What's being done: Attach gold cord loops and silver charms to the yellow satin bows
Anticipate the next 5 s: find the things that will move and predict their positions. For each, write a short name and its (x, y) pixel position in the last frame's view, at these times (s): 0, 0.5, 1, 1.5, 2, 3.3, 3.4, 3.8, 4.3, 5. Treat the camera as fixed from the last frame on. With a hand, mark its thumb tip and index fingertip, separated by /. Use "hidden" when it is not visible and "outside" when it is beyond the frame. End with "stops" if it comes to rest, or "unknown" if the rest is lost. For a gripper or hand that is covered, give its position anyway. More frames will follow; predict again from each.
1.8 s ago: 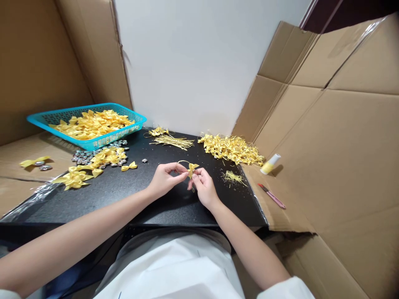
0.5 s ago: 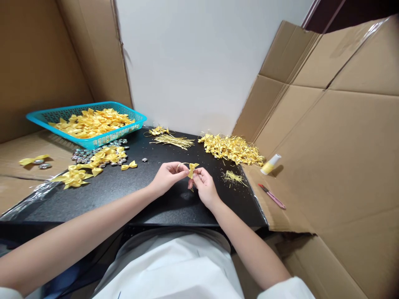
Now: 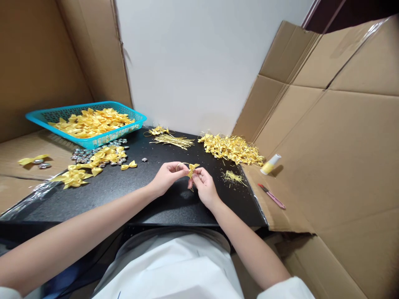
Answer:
thin gold cord: (186, 163) (186, 164) (186, 162) (184, 158) (188, 187) (187, 186) (187, 186) (187, 186) (188, 185) (199, 170)
right hand: (192, 173)/(192, 176) (192, 172)/(192, 175) (192, 172)/(193, 175) (196, 172)/(196, 172) (192, 173)/(191, 173) (197, 171)/(194, 174) (196, 171)/(194, 174) (195, 171)/(193, 175) (193, 172)/(192, 174) (224, 161)/(222, 164)

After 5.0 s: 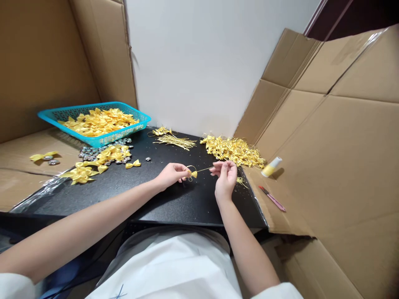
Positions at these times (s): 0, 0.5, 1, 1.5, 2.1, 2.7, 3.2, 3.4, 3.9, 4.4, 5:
small yellow satin bow: (193, 174) (194, 176) (193, 175) (191, 175) (192, 175) (190, 175) (190, 176) (190, 176) (191, 175) (178, 168) (178, 171)
thin gold cord: (201, 170) (203, 173) (206, 170) (210, 163) (211, 166) (203, 159) (201, 158) (205, 160) (195, 146) (191, 152) (187, 166)
left hand: (192, 174)/(190, 176) (195, 176)/(193, 178) (193, 177)/(190, 177) (191, 177)/(188, 177) (191, 175)/(190, 177) (192, 172)/(189, 174) (193, 170)/(191, 172) (193, 170)/(186, 169) (198, 144)/(191, 157) (195, 152)/(195, 156) (190, 150)/(190, 156)
right hand: (226, 162)/(224, 165) (225, 163)/(224, 164) (229, 160)/(229, 161) (246, 141)/(246, 144) (239, 138)/(240, 140) (230, 133)/(230, 135) (226, 127)/(227, 128) (220, 129)/(221, 131) (213, 131)/(215, 135) (193, 152)/(193, 153) (191, 156)/(189, 156)

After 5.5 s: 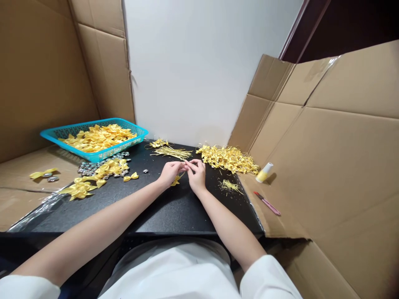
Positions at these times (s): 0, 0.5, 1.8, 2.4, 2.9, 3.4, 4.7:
left hand: (185, 159)/(186, 163) (187, 167)/(187, 170) (182, 161)/(182, 161) stops

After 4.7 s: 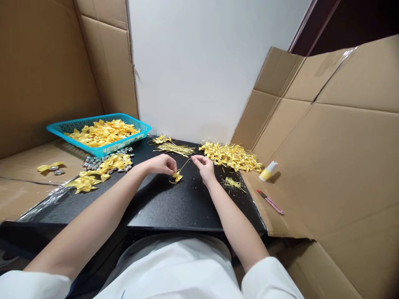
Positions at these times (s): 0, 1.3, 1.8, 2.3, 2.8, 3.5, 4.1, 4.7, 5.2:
thin gold cord: (184, 165) (189, 163) (190, 163) (194, 166) (193, 166) (193, 163) stops
left hand: (174, 175)/(175, 174) (186, 176)/(184, 176) (183, 177)/(183, 175) (183, 172)/(184, 170) (188, 170)/(189, 167) (192, 168)/(193, 168) (187, 171)/(188, 170) (186, 172)/(184, 173) (186, 173)/(183, 174)
right hand: (192, 158)/(191, 158) (194, 157)/(195, 157) (200, 154)/(199, 155) (203, 153)/(204, 154) (198, 154)/(198, 154) (199, 153)/(200, 154) (201, 152)/(203, 153) (205, 151)/(207, 152) (208, 151)/(208, 153)

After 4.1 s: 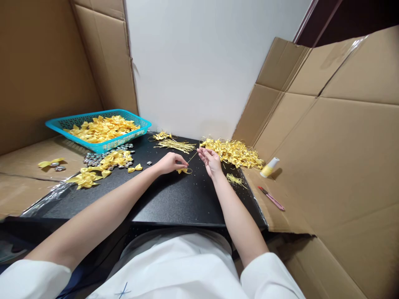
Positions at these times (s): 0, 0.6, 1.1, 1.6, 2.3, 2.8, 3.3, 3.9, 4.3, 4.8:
thin gold cord: (192, 158) (193, 158) (194, 158) (188, 167) (185, 168) (184, 174) (184, 173) (186, 168) (190, 165) (195, 165)
left hand: (187, 167)/(188, 167) (186, 169)/(185, 169) (186, 170)/(184, 171) (187, 171)/(184, 171) (185, 170)/(184, 167) (183, 172)/(183, 169) (179, 171)/(183, 168) (176, 171)/(181, 168) (181, 168)/(179, 166) (188, 174)/(187, 175)
right hand: (202, 149)/(204, 150) (206, 147)/(208, 149) (208, 147)/(209, 150) (190, 165)/(190, 162) (184, 169)/(186, 171) (185, 169)/(187, 171) (187, 168)/(188, 171) (191, 164)/(191, 169) (190, 160)/(190, 159) (200, 160)/(199, 161)

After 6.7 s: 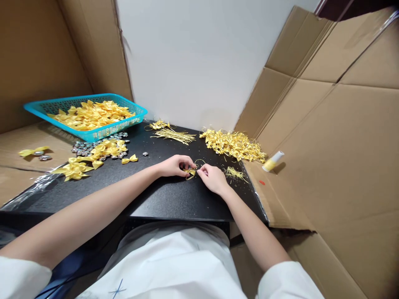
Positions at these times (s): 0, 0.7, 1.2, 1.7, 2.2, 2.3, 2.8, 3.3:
small yellow satin bow: (190, 172) (189, 170) (188, 167) (196, 159) (196, 156) (195, 155) (195, 157) (196, 159)
pink thread snips: (198, 170) (268, 176) (274, 190) stops
left hand: (189, 175)/(195, 170) (188, 160)/(190, 155) (194, 162)/(192, 164) (194, 156)/(195, 152) (194, 156)/(194, 156) (194, 156)/(194, 156) (196, 158)/(191, 161) (196, 162)/(188, 167)
right hand: (199, 171)/(199, 174) (266, 177)/(266, 179) (199, 178)/(202, 182) (197, 158)/(194, 164) (197, 160)/(197, 162) (196, 162)/(196, 162) (198, 161)/(195, 163) (197, 162)/(196, 166)

